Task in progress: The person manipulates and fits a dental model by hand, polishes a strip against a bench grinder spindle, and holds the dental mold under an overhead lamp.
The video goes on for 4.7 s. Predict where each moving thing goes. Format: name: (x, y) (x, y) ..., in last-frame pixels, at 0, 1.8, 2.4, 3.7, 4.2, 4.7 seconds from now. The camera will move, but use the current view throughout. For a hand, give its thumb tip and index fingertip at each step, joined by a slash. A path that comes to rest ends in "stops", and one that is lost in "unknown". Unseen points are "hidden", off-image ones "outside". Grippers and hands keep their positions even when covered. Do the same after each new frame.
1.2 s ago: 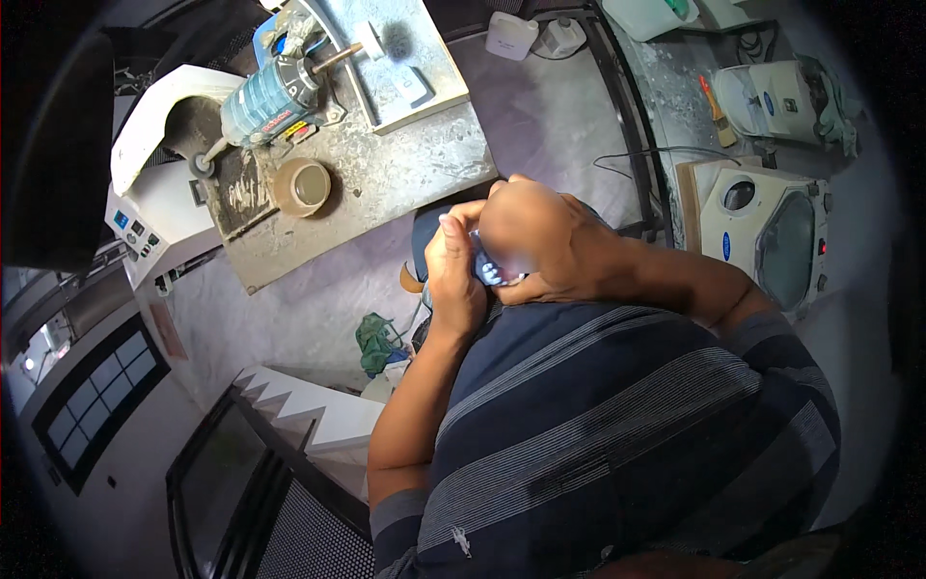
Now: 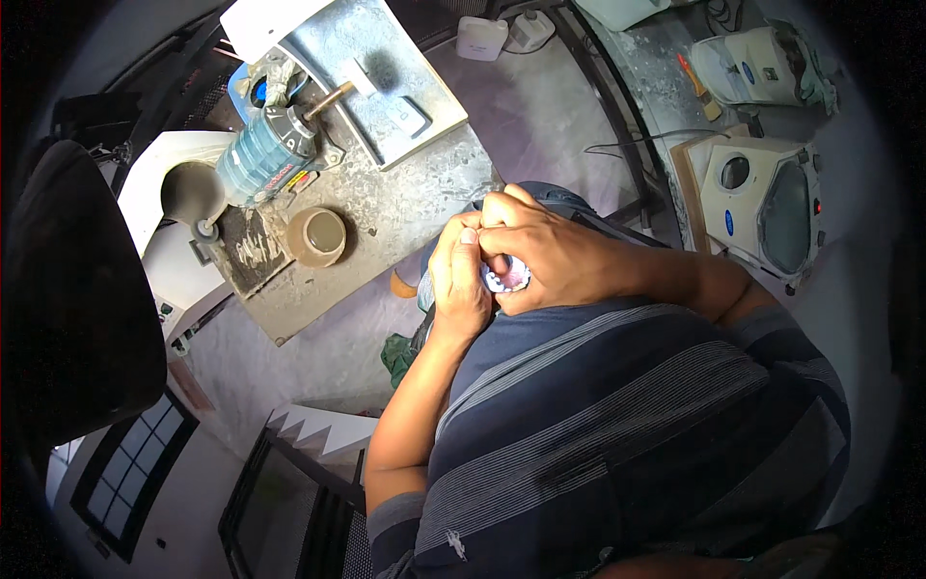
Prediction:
white and blue dental model: (505, 275) (466, 244) (431, 231) (358, 165) stops
small pink partial denture: (512, 276) (467, 256) (462, 223) (380, 117) stops
left hand: (465, 225)/(497, 222) (446, 212)/(452, 186) (408, 204)/(428, 194) (377, 113)/(382, 113) (366, 106)/(376, 106) (364, 105)/(374, 104)
right hand: (506, 288)/(506, 255) (481, 267)/(479, 237) (465, 239)/(465, 213) (391, 117)/(387, 108) (382, 102)/(382, 101) (381, 102)/(381, 102)

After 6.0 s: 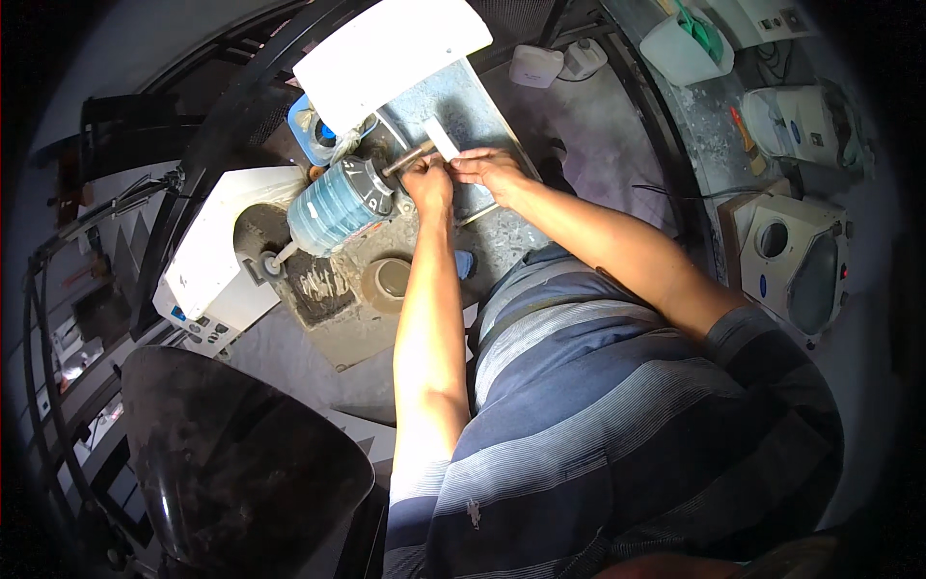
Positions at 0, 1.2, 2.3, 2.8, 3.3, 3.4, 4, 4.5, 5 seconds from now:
small pink partial denture: (447, 165) (447, 169) (457, 161) (467, 156) (469, 154) (468, 156) (473, 153) (449, 164) (444, 165)
left hand: (435, 150)/(446, 152) (437, 162)/(441, 164) (445, 154)/(452, 152) (457, 154)/(458, 149) (458, 155)/(459, 151) (458, 156)/(458, 151) (458, 151)/(458, 148) (440, 153)/(447, 151) (434, 150)/(443, 152)
right hand: (454, 157)/(453, 154) (456, 164)/(452, 159) (460, 149)/(458, 147) (472, 143)/(465, 145) (474, 143)/(467, 147) (476, 148)/(468, 148) (472, 138)/(464, 139) (458, 150)/(458, 146) (453, 154)/(452, 150)

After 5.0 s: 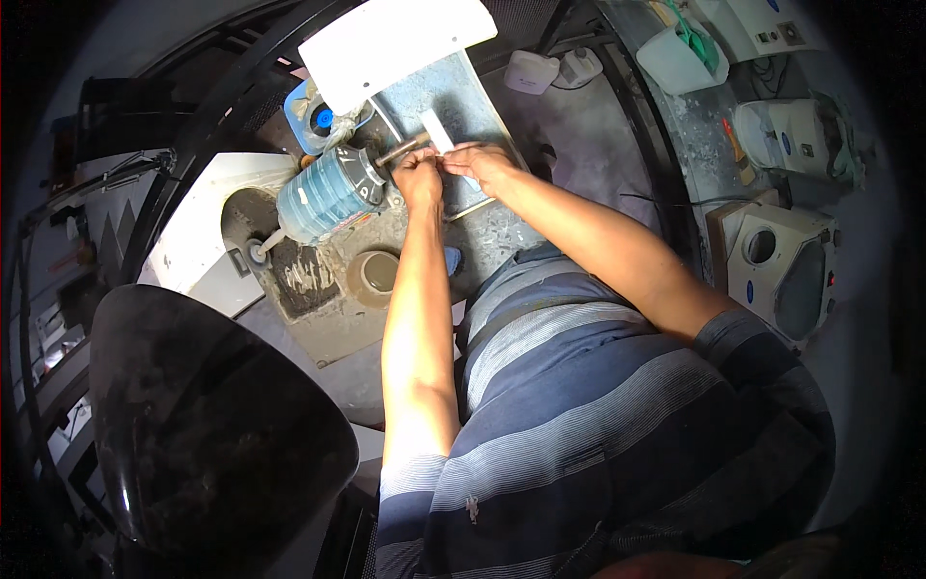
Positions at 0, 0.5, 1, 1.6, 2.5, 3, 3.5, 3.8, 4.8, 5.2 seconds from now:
small pink partial denture: (438, 159) (442, 162) (444, 157) (461, 151) (459, 173) (464, 179) (465, 180) (465, 180) (468, 181) (473, 181)
left hand: (429, 144)/(437, 146) (437, 154)/(440, 152) (433, 145)/(440, 146) (450, 147)/(453, 140) (451, 164)/(453, 170) (454, 172)/(456, 177) (453, 175)/(456, 178) (455, 176)/(457, 179) stops
right hand: (448, 149)/(447, 145) (451, 155)/(448, 149) (453, 146)/(453, 143) (465, 130)/(457, 134) (462, 163)/(459, 165) (466, 169)/(464, 173) (467, 170)/(465, 173) (467, 170)/(464, 174) (472, 173)/(467, 174) (474, 175)/(470, 174)

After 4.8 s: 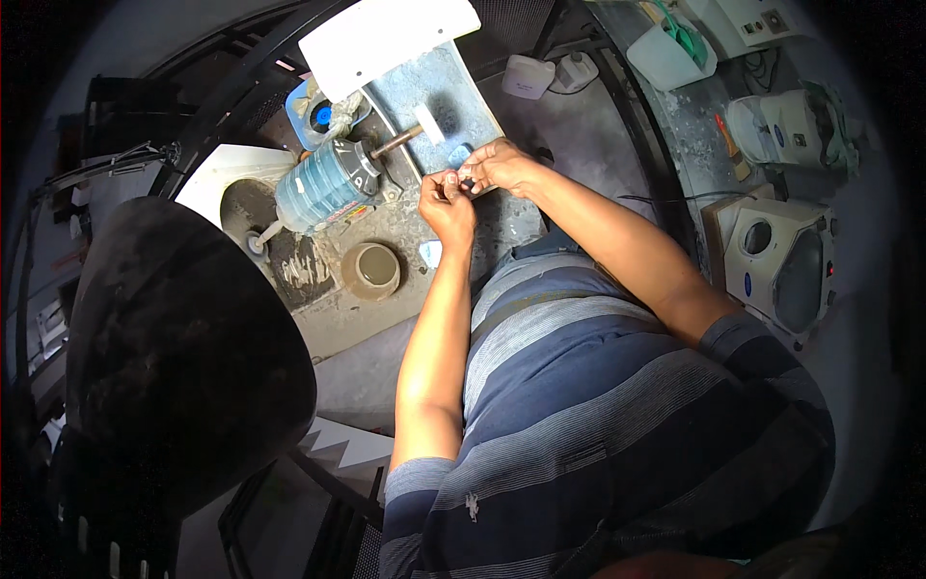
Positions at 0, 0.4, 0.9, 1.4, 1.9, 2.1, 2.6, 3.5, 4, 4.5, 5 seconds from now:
small pink partial denture: (460, 175) (465, 175) (466, 178) (469, 178) (461, 158) (451, 146) (455, 141) (457, 152) (462, 155) stops
left hand: (450, 170)/(453, 172) (452, 171)/(457, 174) (455, 173)/(459, 176) (457, 174)/(462, 176) (453, 159)/(455, 152) (448, 146)/(447, 140) (447, 143)/(447, 140) (445, 149)/(452, 144) (447, 150)/(453, 149) stops
right hand: (464, 168)/(460, 169) (467, 170)/(463, 169) (469, 167)/(464, 171) (470, 169)/(465, 171) (460, 151)/(457, 150) (449, 134)/(448, 137) (451, 130)/(451, 133) (459, 145)/(460, 145) (461, 151)/(463, 152) stops

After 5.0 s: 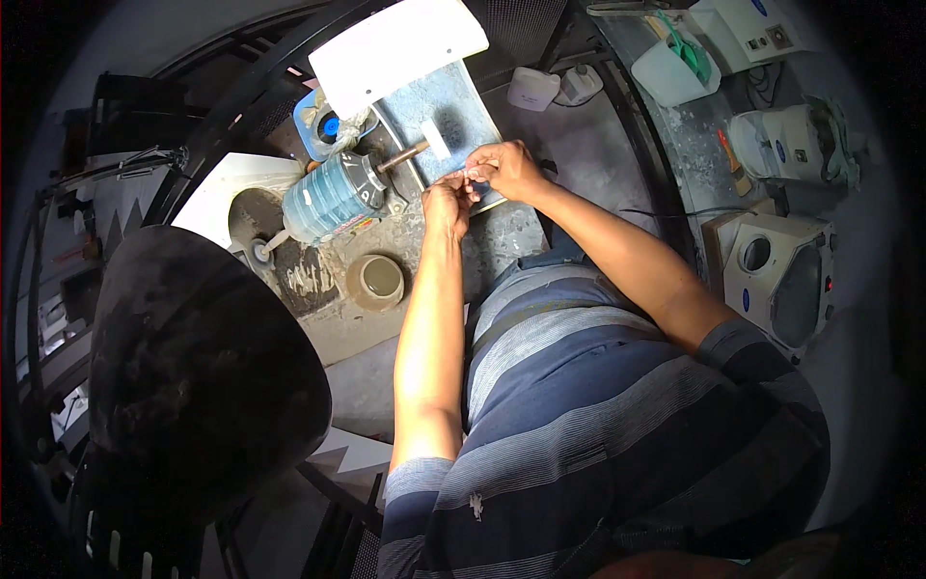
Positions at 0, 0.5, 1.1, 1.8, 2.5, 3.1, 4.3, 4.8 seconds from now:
white and blue dental model: hidden hidden hidden (447, 261) (454, 234) (457, 230) (473, 283) (479, 258)
small pink partial denture: (472, 174) (473, 175) (473, 179) (491, 204) (484, 221) (477, 221) (479, 283) hidden
left hand: (459, 166)/(464, 166) (459, 169)/(465, 169) (459, 172)/(465, 173) (439, 261)/(436, 240) (454, 234)/(444, 221) (455, 231)/(446, 218) (443, 264)/(468, 253) (483, 259)/(458, 233)
right hand: (473, 165)/(469, 163) (475, 167)/(470, 163) (475, 169)/(469, 167) (492, 195)/(491, 193) (482, 220)/(477, 201) (473, 221)/(474, 214) (485, 271)/(501, 285) (498, 259)/(491, 255)

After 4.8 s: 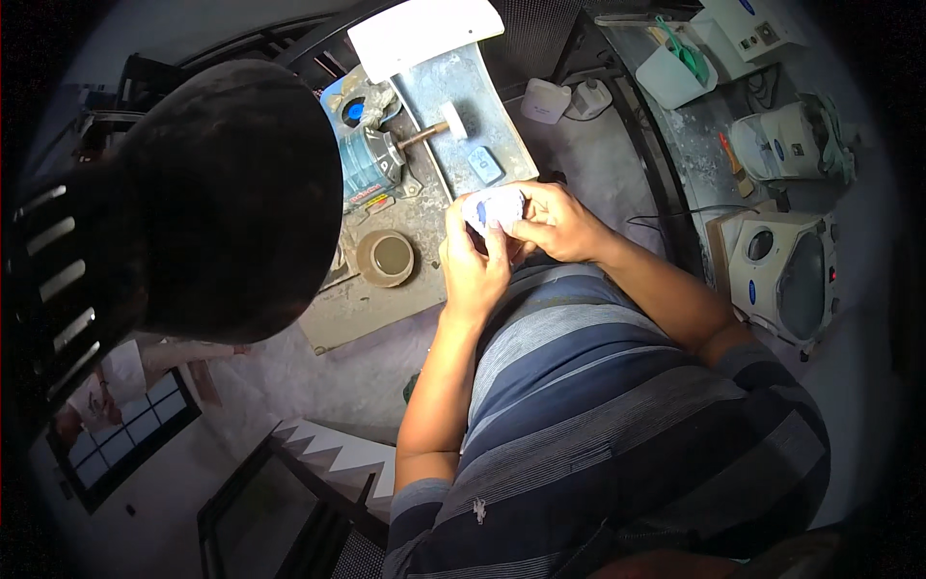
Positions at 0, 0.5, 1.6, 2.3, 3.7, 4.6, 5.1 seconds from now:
white and blue dental model: (493, 208) (511, 221) (494, 221) (443, 180) (420, 157) (397, 121) (397, 123)
left hand: (496, 218)/(474, 192) (514, 231)/(500, 204) (488, 222)/(476, 209) (448, 187)/(437, 176) (395, 149)/(425, 132) (383, 134)/(389, 114) (393, 135)/(396, 112)
right hand: (511, 216)/(504, 215) (525, 228)/(514, 224) (502, 227)/(493, 218) (455, 184)/(455, 181) (418, 137)/(414, 133) (405, 105)/(400, 112) (411, 103)/(405, 109)

